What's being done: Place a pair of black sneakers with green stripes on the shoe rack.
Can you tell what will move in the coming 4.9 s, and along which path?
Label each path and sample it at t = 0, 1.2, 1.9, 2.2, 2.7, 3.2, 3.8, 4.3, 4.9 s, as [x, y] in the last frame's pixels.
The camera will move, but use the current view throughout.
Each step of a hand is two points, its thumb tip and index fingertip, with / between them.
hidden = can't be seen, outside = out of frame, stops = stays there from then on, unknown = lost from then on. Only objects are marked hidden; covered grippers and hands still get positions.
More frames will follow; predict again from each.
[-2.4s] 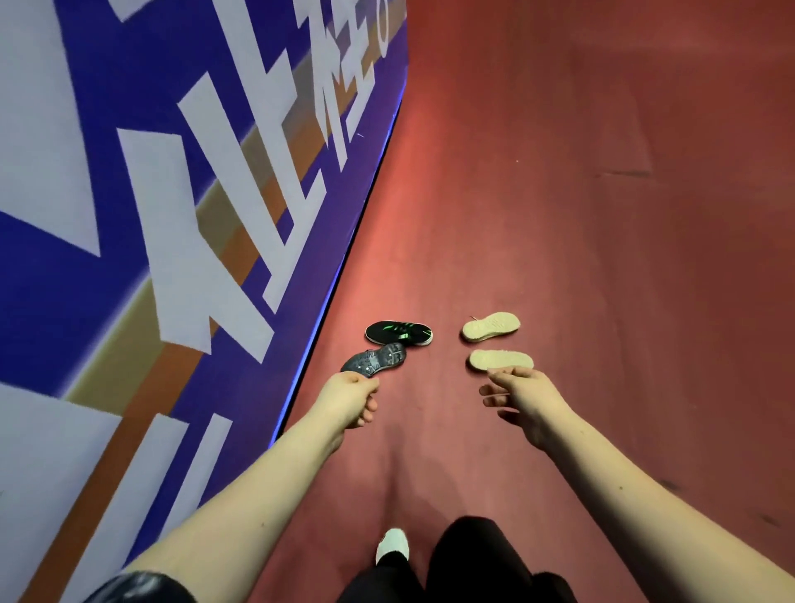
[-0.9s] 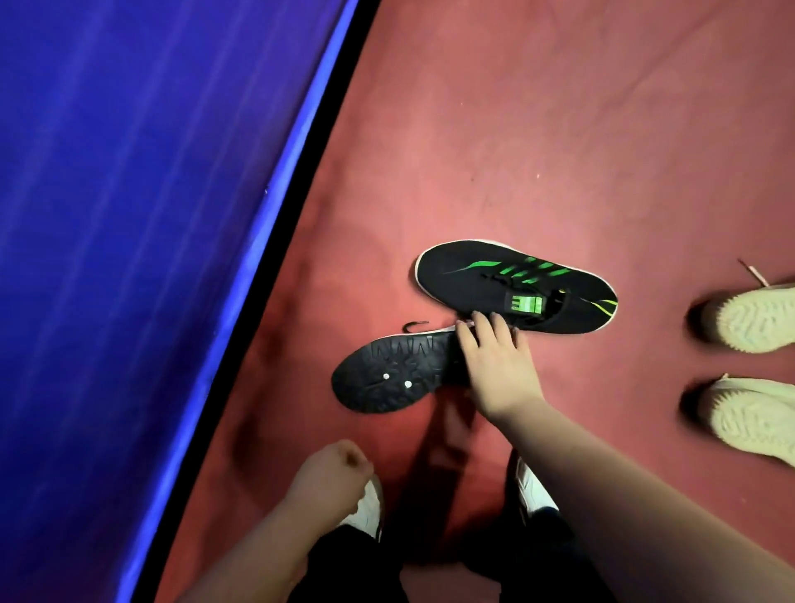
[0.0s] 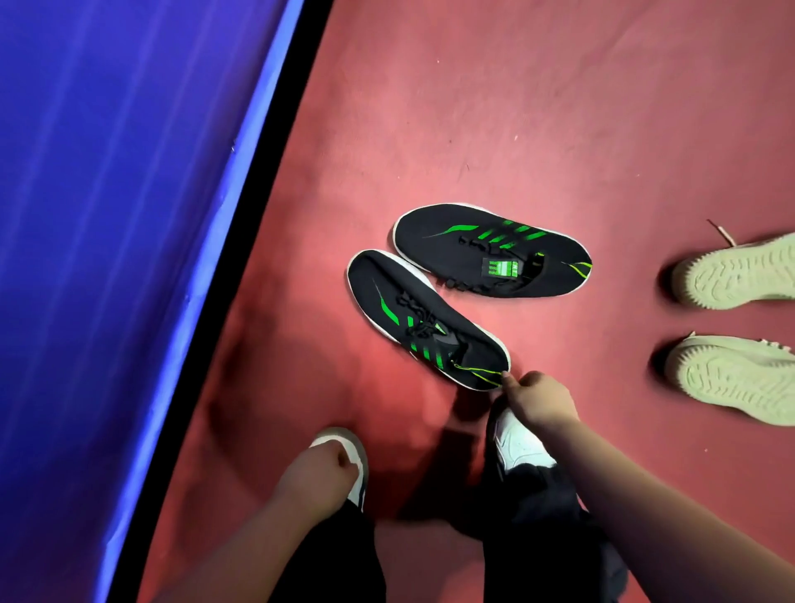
black sneaker with green stripes: [426, 322] [422, 321] [417, 317] [415, 379] hidden hidden hidden hidden hidden
black sneaker with green stripes and tongue label: [492, 251] [492, 251] [476, 279] [550, 345] hidden hidden hidden hidden hidden
left hand: [355, 460]/[350, 469] [412, 352]/[418, 358] [409, 345]/[408, 370] [392, 406]/[386, 447] unknown
right hand: [504, 370]/[519, 396] [496, 273]/[499, 300] [520, 291]/[529, 293] [596, 339]/[604, 346] unknown

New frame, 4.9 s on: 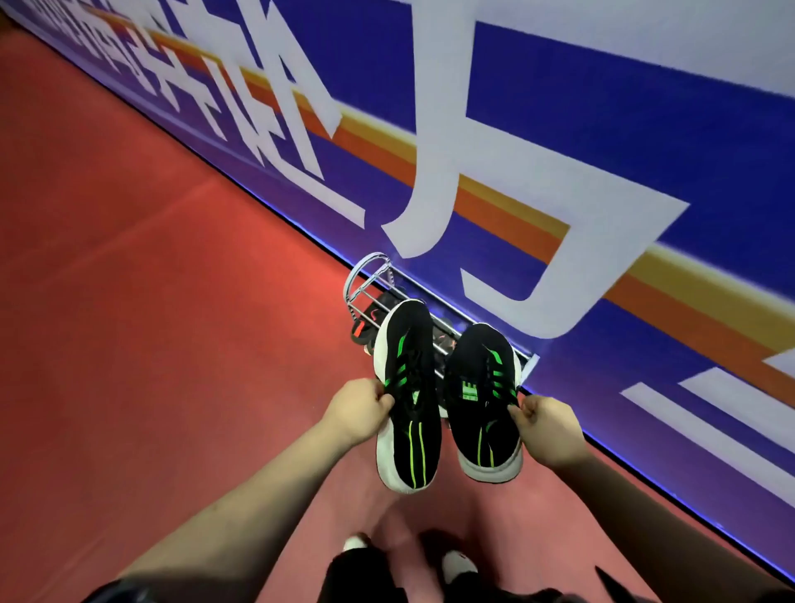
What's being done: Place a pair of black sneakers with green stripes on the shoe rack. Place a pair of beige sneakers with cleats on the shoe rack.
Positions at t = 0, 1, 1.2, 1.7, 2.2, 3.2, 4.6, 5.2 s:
black sneaker with green stripes: [407, 394] [354, 276] [353, 279] [370, 285] [370, 287] [349, 243] hidden hidden
black sneaker with green stripes and tongue label: [484, 402] [392, 274] [385, 279] [385, 288] [384, 284] [367, 260] hidden hidden
left hand: [385, 395]/[375, 412] [346, 286]/[339, 292] [347, 287]/[342, 292] [357, 291]/[360, 297] [359, 298]/[359, 297] [444, 377]/[432, 374] unknown
right hand: [512, 408]/[535, 427] [415, 315]/[416, 320] [406, 316]/[406, 324] [402, 328]/[398, 334] [396, 329]/[393, 331] [435, 504]/[432, 490] unknown

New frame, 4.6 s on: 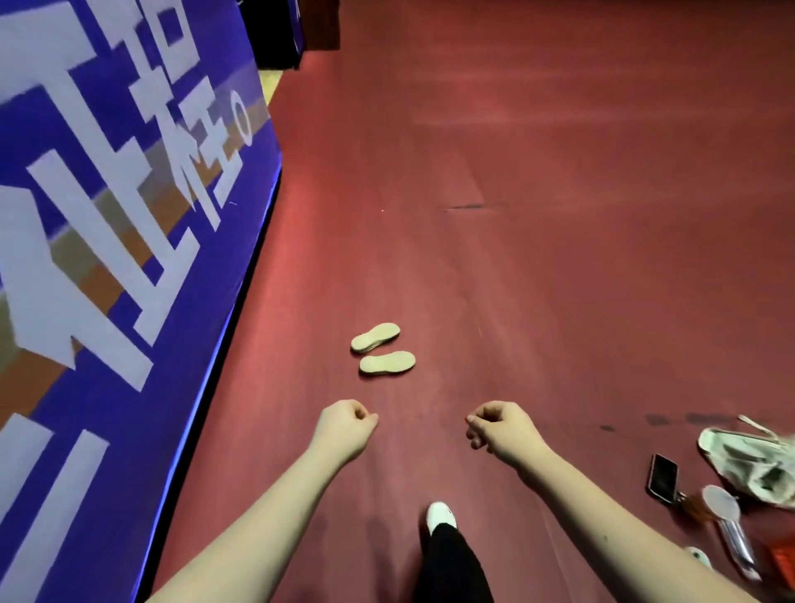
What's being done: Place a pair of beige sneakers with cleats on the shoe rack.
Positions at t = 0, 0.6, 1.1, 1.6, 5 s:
left hand: [373, 414]/[369, 428] [342, 315]/[339, 318] [339, 330]/[334, 329] [335, 372]/[331, 371] outside
right hand: [472, 420]/[470, 434] [414, 317]/[413, 318] [385, 337]/[382, 341] [374, 349]/[374, 366] unknown

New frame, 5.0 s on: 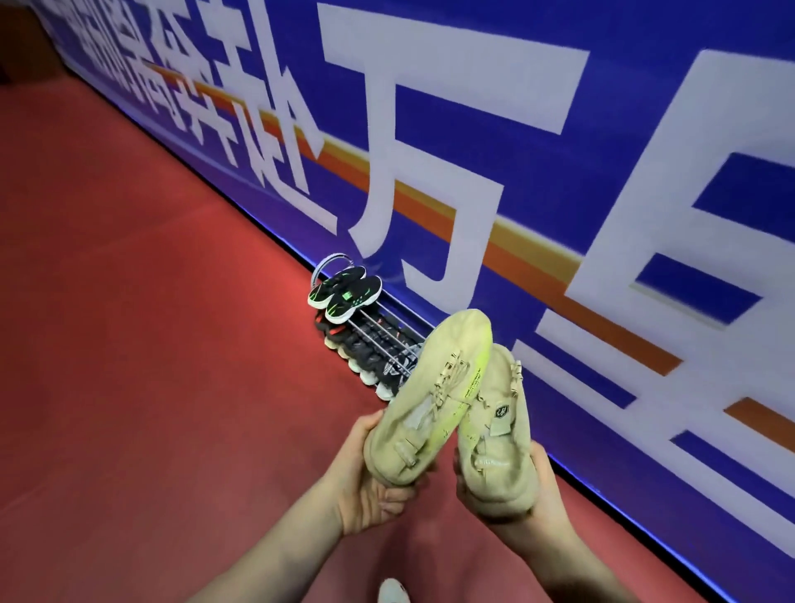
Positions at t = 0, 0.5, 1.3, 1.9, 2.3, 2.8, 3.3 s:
beige sneaker with round tongue logo: hidden [375, 292] [397, 316] [396, 343] [377, 304] [361, 305] [365, 310]
beige sneaker with ridged sole: [430, 397] [306, 236] [371, 252] [377, 285] [379, 280] [379, 280] [378, 301]
left hand: [389, 415]/[431, 466] [303, 279]/[320, 311] [365, 290]/[368, 308] [369, 327]/[372, 346] [344, 321]/[339, 330] [341, 315]/[344, 317] [342, 323]/[345, 320]

